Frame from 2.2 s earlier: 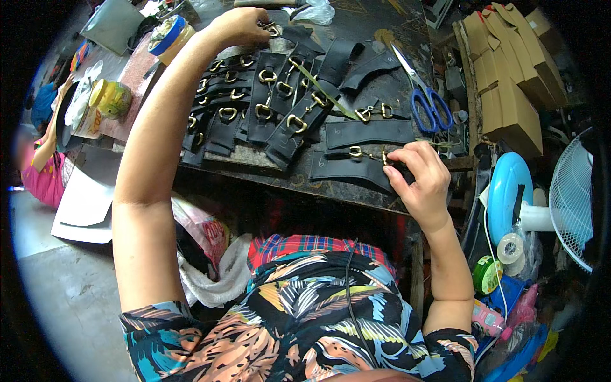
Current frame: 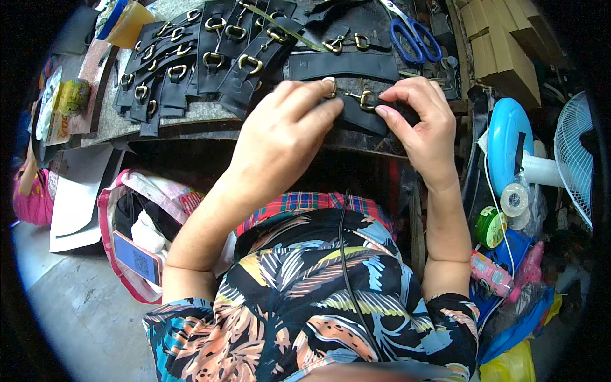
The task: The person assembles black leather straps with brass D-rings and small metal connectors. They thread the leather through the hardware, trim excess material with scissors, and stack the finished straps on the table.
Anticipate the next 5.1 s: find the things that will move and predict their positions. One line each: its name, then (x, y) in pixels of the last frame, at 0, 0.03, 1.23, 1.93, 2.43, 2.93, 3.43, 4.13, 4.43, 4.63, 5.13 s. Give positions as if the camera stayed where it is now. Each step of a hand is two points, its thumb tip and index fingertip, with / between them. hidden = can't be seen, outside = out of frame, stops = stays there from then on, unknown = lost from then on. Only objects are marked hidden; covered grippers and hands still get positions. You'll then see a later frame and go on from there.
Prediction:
brass D-ring connector with leather tabs: (349, 95) (349, 94) (333, 97) (333, 95) (334, 95) (337, 99) (367, 78) (374, 66) (376, 68) (375, 67) (376, 59)
left hand: (322, 126)/(341, 101) (322, 122)/(341, 94) (312, 114)/(323, 94) (286, 109)/(293, 94) (288, 119)/(295, 105) (310, 124)/(320, 105) (372, 90)/(379, 68) (383, 70)/(372, 69) (384, 73)/(374, 66) (383, 71)/(374, 65) (373, 64)/(367, 57)
right hand: (381, 107)/(387, 97) (382, 108)/(387, 97) (384, 114)/(383, 98) (393, 113)/(394, 101) (395, 112)/(395, 99) (390, 111)/(394, 102) (394, 92)/(394, 77) (391, 73)/(388, 64) (392, 71)/(389, 64) (391, 70)/(390, 64) (403, 50)/(388, 51)

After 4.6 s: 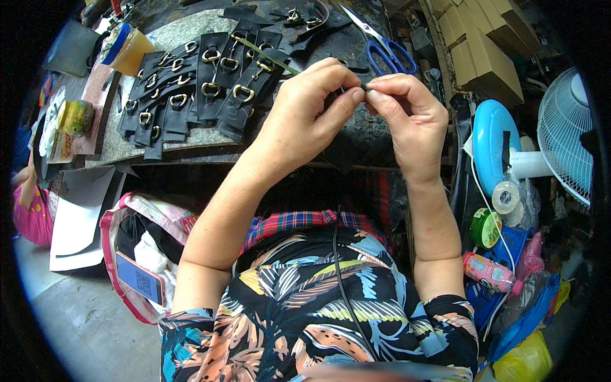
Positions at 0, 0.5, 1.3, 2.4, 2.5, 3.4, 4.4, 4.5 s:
blue-handled scissors: (382, 46) (382, 46) (410, 130) (404, 143) (405, 145) (379, 64) stops
brass D-ring connector with leather tabs: (353, 93) (354, 85) (335, 58) (344, 69) (344, 70) (296, 115) (327, 131) (320, 127)
left hand: (361, 96)/(352, 90) (352, 89)/(346, 84) (343, 58)/(346, 58) (351, 71)/(356, 62) (351, 70)/(354, 62) (291, 116)/(308, 93) (308, 147)/(312, 126) (312, 148)/(315, 122)
right hand: (367, 93)/(366, 88) (377, 73)/(365, 76) (400, 164)/(410, 135) (387, 179)/(405, 157) (386, 177)/(406, 156) (369, 83)/(391, 65) (371, 120)/(377, 122) (378, 115)/(384, 118)

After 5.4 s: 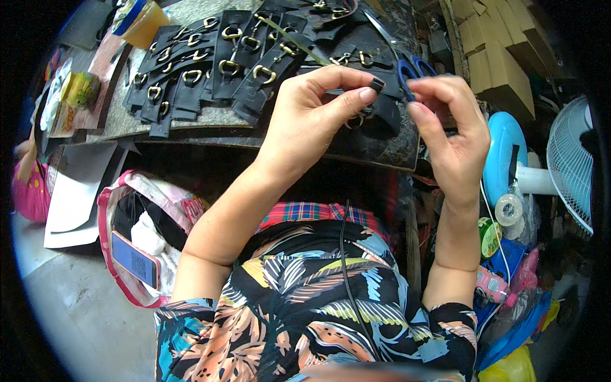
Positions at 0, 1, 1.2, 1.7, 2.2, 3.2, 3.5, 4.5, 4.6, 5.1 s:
blue-handled scissors: (403, 58) (403, 58) (403, 58) (405, 66) (421, 149) (420, 153) (411, 71) stops
brass D-ring connector with leather tabs: (361, 107) (360, 113) (364, 106) (335, 107) (345, 74) (348, 79) (336, 102) (357, 112) (356, 115) (330, 128)
left hand: (370, 96)/(372, 84) (365, 96)/(366, 103) (370, 95)/(366, 103) (347, 74)/(351, 83) (357, 79)/(355, 76) (360, 84)/(356, 83) (338, 83)/(340, 49) (316, 116)/(319, 111) (313, 123)/(317, 116) (312, 114)/(302, 103)
right hand: (407, 106)/(412, 91) (382, 96)/(369, 102) (380, 102)/(368, 104) (419, 87)/(427, 76) (413, 196)/(423, 162) (415, 179)/(421, 167) (416, 82)/(431, 80) (377, 112)/(378, 106) (380, 115)/(379, 107) (348, 132)/(347, 115)

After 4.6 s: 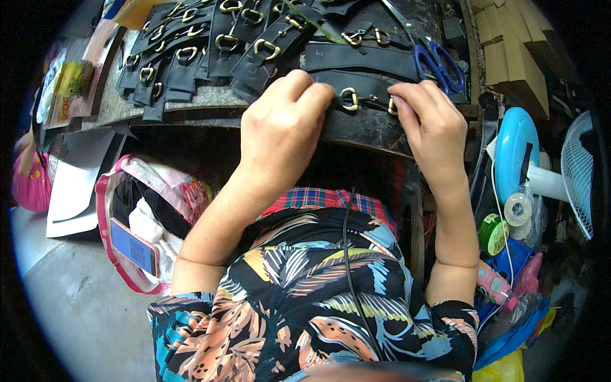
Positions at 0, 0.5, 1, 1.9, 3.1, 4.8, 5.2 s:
brass D-ring connector with leather tabs: (371, 97) (342, 111) (353, 117) (353, 117) (387, 123) (357, 92) (357, 85)
wide black leather strap: (361, 84) (361, 84) (361, 84) (354, 86) (360, 84) (358, 90) (348, 86)
left hand: (321, 104)/(326, 97) (321, 94)/(310, 82) (320, 92)/(331, 46) (342, 75)/(351, 82) (310, 83)/(310, 52) (314, 108)/(331, 88) (297, 116)/(311, 88)
right hand: (395, 99)/(395, 90) (360, 115)/(360, 97) (356, 97)/(366, 75) (370, 75)/(374, 68) (403, 125)/(413, 103) (397, 104)/(393, 92) (402, 97)/(388, 76)

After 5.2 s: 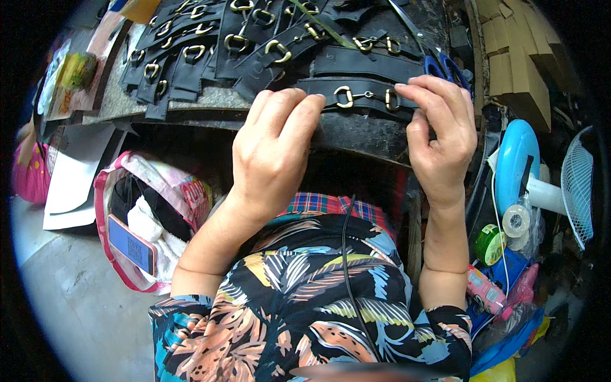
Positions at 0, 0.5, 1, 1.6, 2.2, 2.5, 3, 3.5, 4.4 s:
brass D-ring connector with leather tabs: (368, 95) (325, 98) (332, 110) (348, 111) (367, 113) (376, 115) (378, 113) (378, 119) (354, 122)
wide black leather strap: (361, 96) (326, 94) (331, 97) (342, 105) (343, 97) (354, 100) (359, 97) (359, 96) (344, 103)
left hand: (305, 121)/(321, 95) (305, 108)/(300, 83) (310, 108)/(309, 88) (335, 107)/(326, 71) (347, 107)/(340, 67) (344, 108)/(339, 69) (340, 112)/(339, 75) (341, 98)/(351, 85) (325, 108)/(332, 72)
right hand: (411, 108)/(399, 87) (342, 95)/(343, 85) (347, 107)/(351, 97) (345, 116)/(364, 104) (346, 112)/(362, 97) (347, 115)/(351, 89) (344, 103)/(360, 94) (358, 95)/(365, 97) (346, 109)/(360, 100)

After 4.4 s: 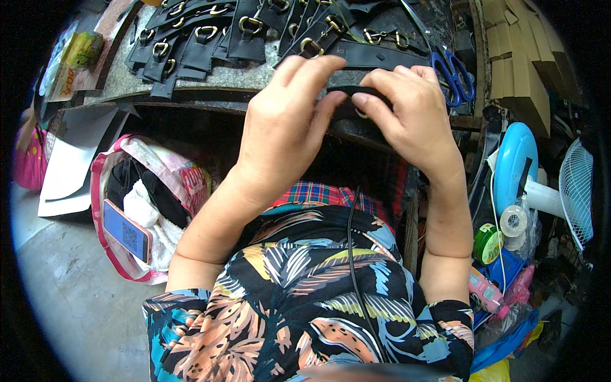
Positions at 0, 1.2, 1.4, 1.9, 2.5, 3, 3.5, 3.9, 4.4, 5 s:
brass D-ring connector with leather tabs: (361, 111) (383, 98) (375, 91) (377, 97) (407, 102) (419, 97) (425, 100) (417, 105) (414, 112) (424, 113)
wide black leather strap: (351, 92) (387, 96) (380, 97) (379, 96) (408, 104) (420, 54) (417, 73) (420, 69) (418, 79) (416, 82)
left hand: (333, 95)/(342, 60) (356, 113)/(382, 95) (356, 106)/(374, 88) (350, 113)/(365, 102) (392, 98)/(415, 70) (416, 42)/(411, 44) (418, 56)/(416, 36) (412, 55)/(413, 43) (402, 71)/(402, 59) (403, 58)/(414, 50)
right hand: (353, 98)/(367, 90) (416, 118)/(425, 105) (423, 110)/(428, 104) (413, 105)/(419, 97) (418, 109)/(426, 104) (444, 63)/(450, 48) (421, 75)/(430, 61) (413, 65)/(420, 54) (406, 62)/(402, 65) (415, 59)/(401, 67)

